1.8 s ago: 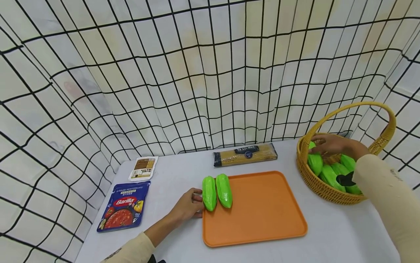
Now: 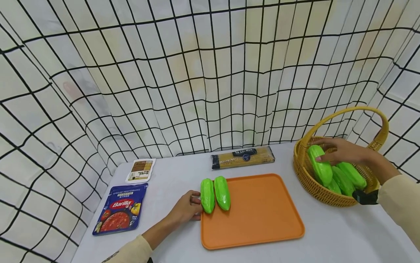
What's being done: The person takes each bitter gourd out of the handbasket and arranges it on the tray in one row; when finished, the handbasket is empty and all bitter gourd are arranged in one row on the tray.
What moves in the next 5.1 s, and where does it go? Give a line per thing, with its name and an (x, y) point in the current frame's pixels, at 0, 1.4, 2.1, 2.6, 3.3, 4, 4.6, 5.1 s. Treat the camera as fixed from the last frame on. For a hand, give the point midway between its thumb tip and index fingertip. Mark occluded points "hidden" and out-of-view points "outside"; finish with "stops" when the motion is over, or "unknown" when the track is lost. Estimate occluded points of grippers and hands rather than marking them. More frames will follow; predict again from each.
green bitter gourd: (320, 164) (308, 182) (290, 192) (280, 195) (269, 196) (260, 197) (254, 195) (249, 194)
right hand: (305, 152) (291, 168) (274, 178) (265, 181) (255, 182) (246, 182) (241, 180) (236, 179)

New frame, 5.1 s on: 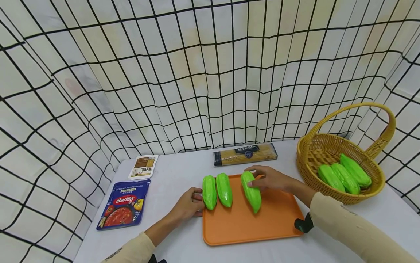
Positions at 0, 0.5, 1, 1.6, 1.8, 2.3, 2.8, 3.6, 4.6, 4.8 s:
green bitter gourd: (251, 191) (248, 191) (245, 191) (238, 191) stops
right hand: (238, 177) (234, 176) (232, 178) (226, 177) (225, 176) (225, 176) (225, 176) (229, 176) (252, 166) (262, 166)

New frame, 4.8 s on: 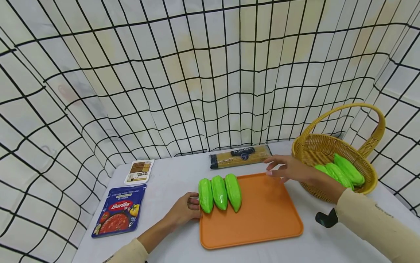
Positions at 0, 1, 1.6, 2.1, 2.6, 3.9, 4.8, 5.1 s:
right hand: (257, 168) (304, 153) (301, 155) (298, 158) (298, 160) (301, 172) (300, 158) (301, 153)

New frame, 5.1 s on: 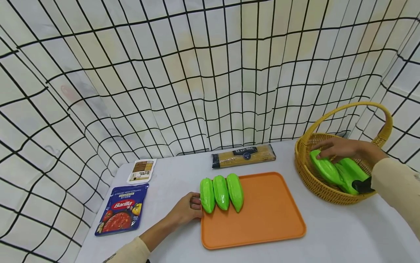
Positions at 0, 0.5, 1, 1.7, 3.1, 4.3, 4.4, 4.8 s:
green bitter gourd: (325, 167) (326, 167) (322, 170) (323, 183) (285, 194) (260, 189) (258, 189) (252, 188)
right hand: (304, 153) (304, 151) (302, 153) (301, 165) (267, 179) (243, 174) (241, 173) (237, 173)

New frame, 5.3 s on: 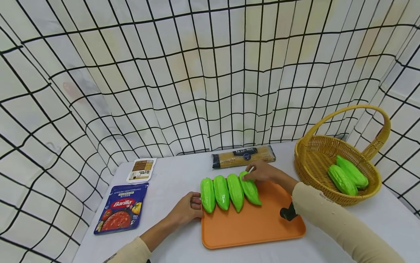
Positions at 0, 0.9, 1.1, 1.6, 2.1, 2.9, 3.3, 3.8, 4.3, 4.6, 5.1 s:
right hand: (236, 175) (237, 176) (237, 176) (237, 177) (241, 176) (276, 176) (304, 167) (318, 156) (318, 156) (313, 157) (312, 158)

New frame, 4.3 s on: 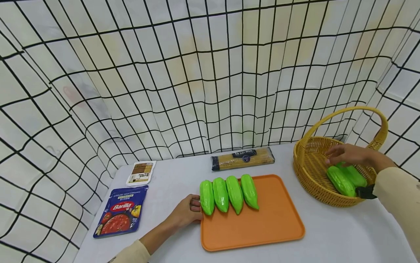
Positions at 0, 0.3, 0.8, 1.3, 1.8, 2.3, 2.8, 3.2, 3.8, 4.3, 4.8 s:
green bitter gourd: (341, 181) (341, 181) (341, 181) (341, 181) (338, 180) (336, 180) (333, 175) (331, 172) (332, 170) (334, 169) (334, 174)
right hand: (316, 157) (312, 158) (311, 159) (316, 162) (315, 166) (316, 170) (312, 163) (313, 158) (314, 155) stops

